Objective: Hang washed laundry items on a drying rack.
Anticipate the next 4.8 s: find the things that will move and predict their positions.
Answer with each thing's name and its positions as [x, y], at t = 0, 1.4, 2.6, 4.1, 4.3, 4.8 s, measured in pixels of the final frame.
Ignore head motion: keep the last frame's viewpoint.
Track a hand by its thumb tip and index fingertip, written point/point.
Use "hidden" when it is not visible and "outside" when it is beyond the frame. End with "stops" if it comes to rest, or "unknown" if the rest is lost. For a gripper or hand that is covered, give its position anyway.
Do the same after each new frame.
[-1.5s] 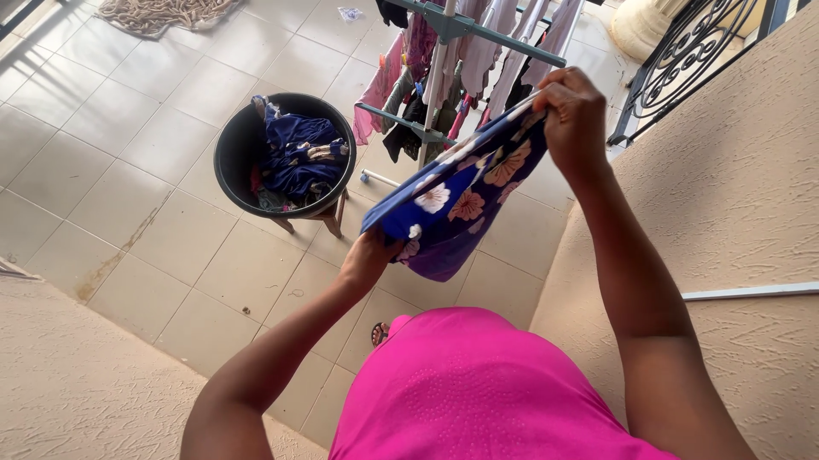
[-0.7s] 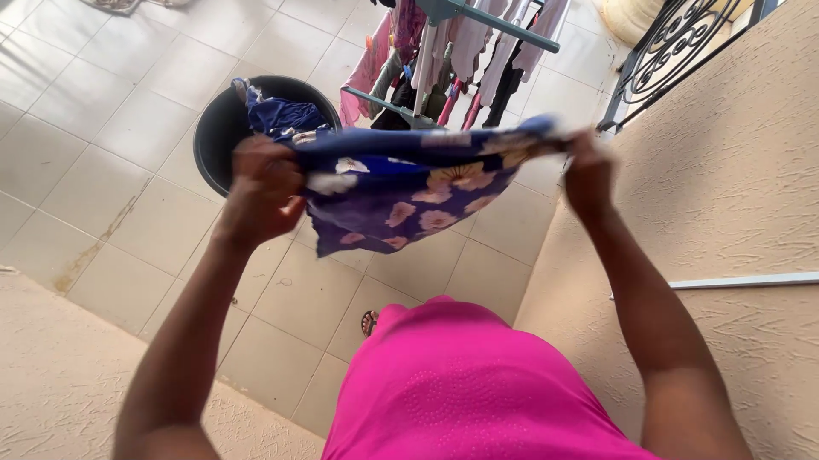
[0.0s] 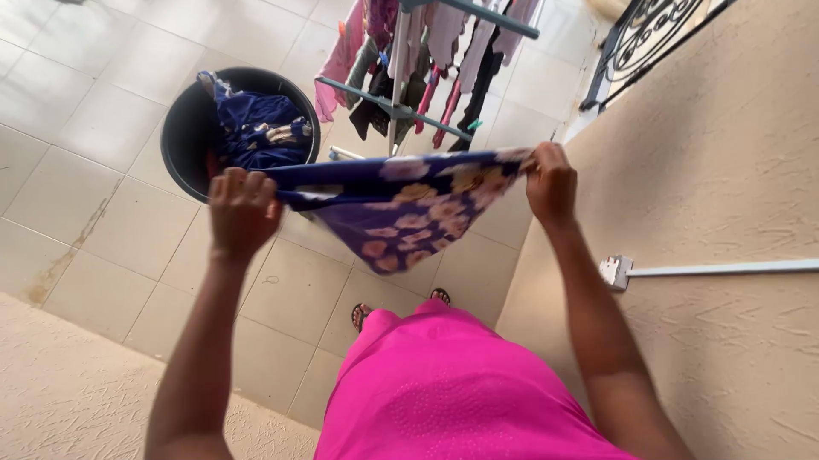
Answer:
blue floral cloth: [403, 204] [419, 245] [395, 174] [410, 206] [414, 211] [425, 157]
left hand: [265, 195]/[261, 193] [314, 222]/[310, 220] [214, 146]/[208, 152] [416, 117]/[407, 127] [412, 119]/[407, 132] [311, 71]/[297, 100]
right hand: [518, 169]/[519, 167] [520, 245]/[529, 247] [556, 177]/[550, 171] [418, 159]/[433, 142] [428, 153]/[432, 138] [584, 79]/[581, 86]

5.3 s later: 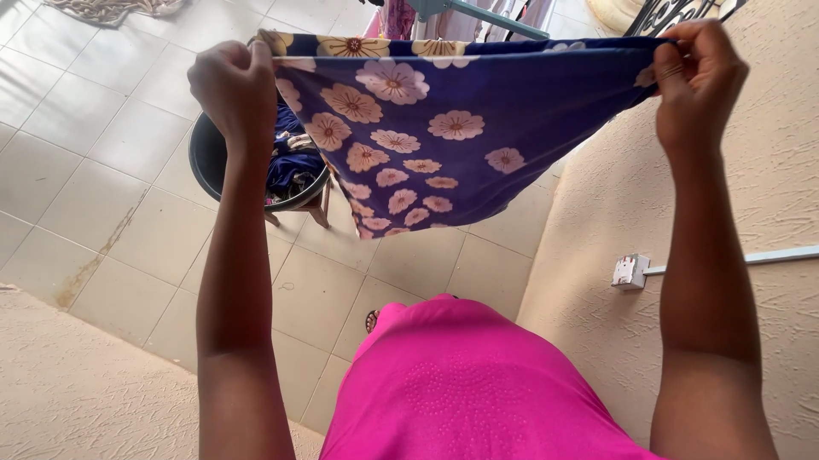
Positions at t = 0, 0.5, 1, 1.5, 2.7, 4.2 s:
blue floral cloth: [442, 128] [442, 98] [420, 215] [412, 230] [651, 87] outside
left hand: [251, 45]/[262, 74] outside [313, 176]/[310, 177] [319, 198]/[313, 193] [538, 73]/[523, 76] outside
right hand: [667, 45]/[665, 47] [703, 17]/[695, 24] [528, 182]/[530, 188] [509, 192]/[510, 196] [803, 37]/outside outside

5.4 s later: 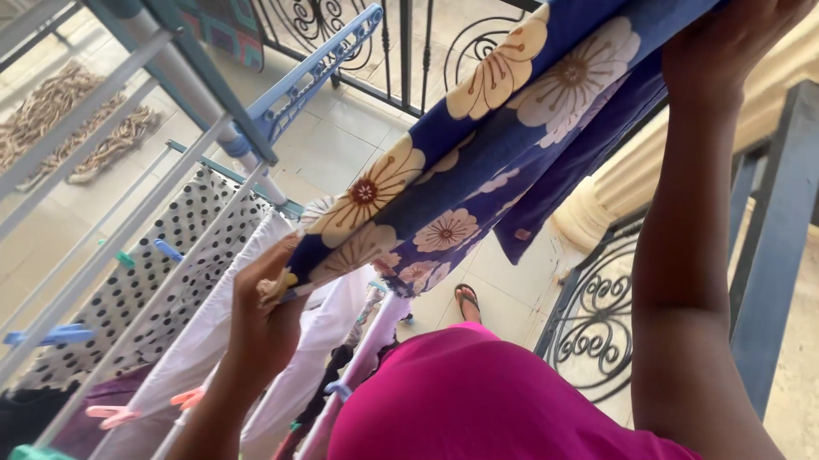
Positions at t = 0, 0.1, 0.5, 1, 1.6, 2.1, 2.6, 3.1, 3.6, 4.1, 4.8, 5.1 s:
blue floral cloth: [499, 153] [527, 125] [546, 97] [423, 142] [354, 105] [351, 158] [352, 179] [359, 168] [361, 159] [363, 156] [358, 162] [359, 172]
left hand: [314, 276]/[311, 245] [346, 260]/[336, 229] [365, 247]/[352, 224] [245, 270]/[211, 242] [259, 125]/[217, 65] [251, 130]/[223, 134] [281, 189]/[269, 207] [273, 198]/[264, 221] [216, 182]/[211, 196] [266, 182]/[256, 163] [212, 171]/[202, 156] [279, 173]/[270, 156]

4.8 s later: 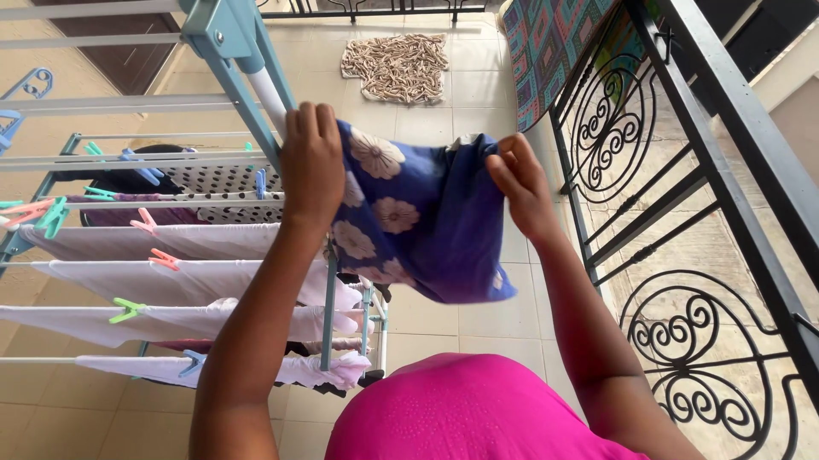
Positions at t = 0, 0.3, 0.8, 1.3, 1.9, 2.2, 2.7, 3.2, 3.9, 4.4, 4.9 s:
left hand: [327, 134]/[327, 120] [374, 171]/[380, 154] [371, 151]/[364, 157] [371, 196]/[361, 184] [419, 278]/[400, 261] [418, 278]/[398, 258] [413, 269]/[412, 256] [435, 284]/[426, 260] [426, 310]/[425, 294] [434, 290]/[433, 273] [432, 297]/[422, 275]
right hand: [499, 155]/[496, 159] [464, 165]/[479, 161] [479, 182]/[486, 174] [522, 196]/[526, 186] [438, 277]/[453, 259] [428, 277]/[427, 267] [424, 268]/[418, 265] [436, 270]/[426, 265] [443, 257]/[423, 254] [416, 215]/[392, 220] [414, 222]/[394, 220]

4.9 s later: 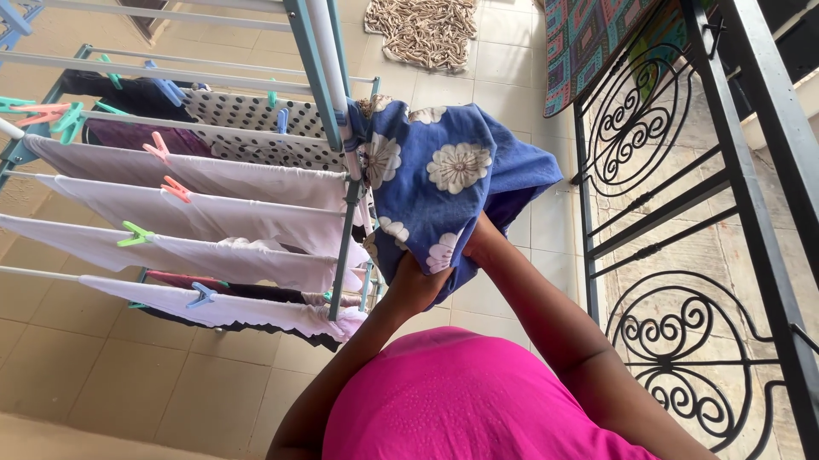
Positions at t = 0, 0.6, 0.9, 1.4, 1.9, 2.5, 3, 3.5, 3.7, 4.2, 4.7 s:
blue floral cloth: [450, 179] [461, 172] [457, 141] [457, 142] [461, 136] [452, 138] [456, 143] [459, 140] [457, 146] [471, 150] [464, 152]
left hand: [453, 265]/[444, 241] [430, 272]/[401, 243] [366, 131]/[361, 125] [373, 99]/[354, 94] [355, 81]/[346, 81] [348, 76]/[347, 75] [354, 39]/[357, 43] [355, 155]/[356, 163] [372, 169]/[368, 161] [409, 190]/[386, 187] [402, 207]/[400, 196]
right hand: [444, 186]/[422, 182] [486, 227]/[485, 205] [542, 167]/[543, 163] [541, 126]/[553, 128] [550, 94]/[563, 112] [522, 108]/[541, 113] [544, 98]/[548, 106] [566, 102]/[565, 110] [553, 105]/[563, 119] [467, 194]/[465, 185] [414, 204]/[412, 197]

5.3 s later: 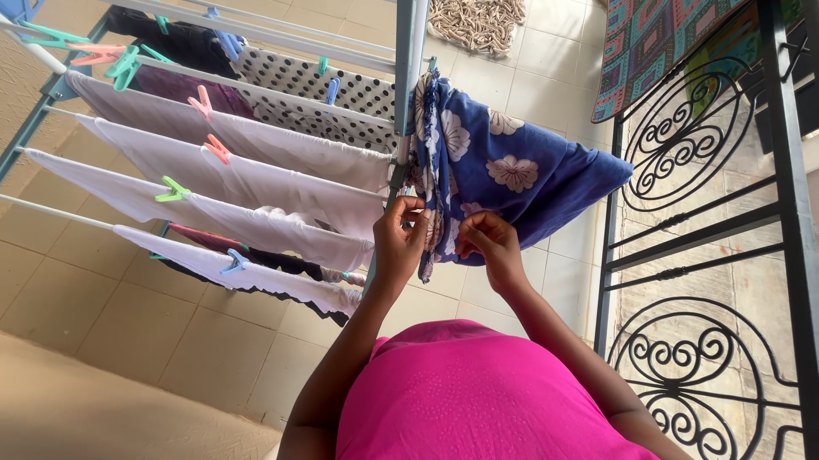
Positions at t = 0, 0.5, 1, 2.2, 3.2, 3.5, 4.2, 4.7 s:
blue floral cloth: [505, 172] [501, 173] [503, 176] [514, 169] [494, 177] [484, 169] [478, 184] [483, 191]
left hand: [428, 212]/[425, 205] [435, 215]/[429, 208] [434, 215]/[431, 212] [445, 123]/[435, 91] [411, 113]/[396, 103] [417, 219]/[393, 205] [372, 210]/[375, 210] [388, 235]/[393, 240]
right hand: [465, 226]/[463, 231] [449, 220]/[452, 211] [446, 214]/[448, 207] [569, 209]/[576, 199] [577, 196]/[587, 195] [488, 251]/[498, 237] [532, 265]/[532, 262] [513, 278]/[515, 262]

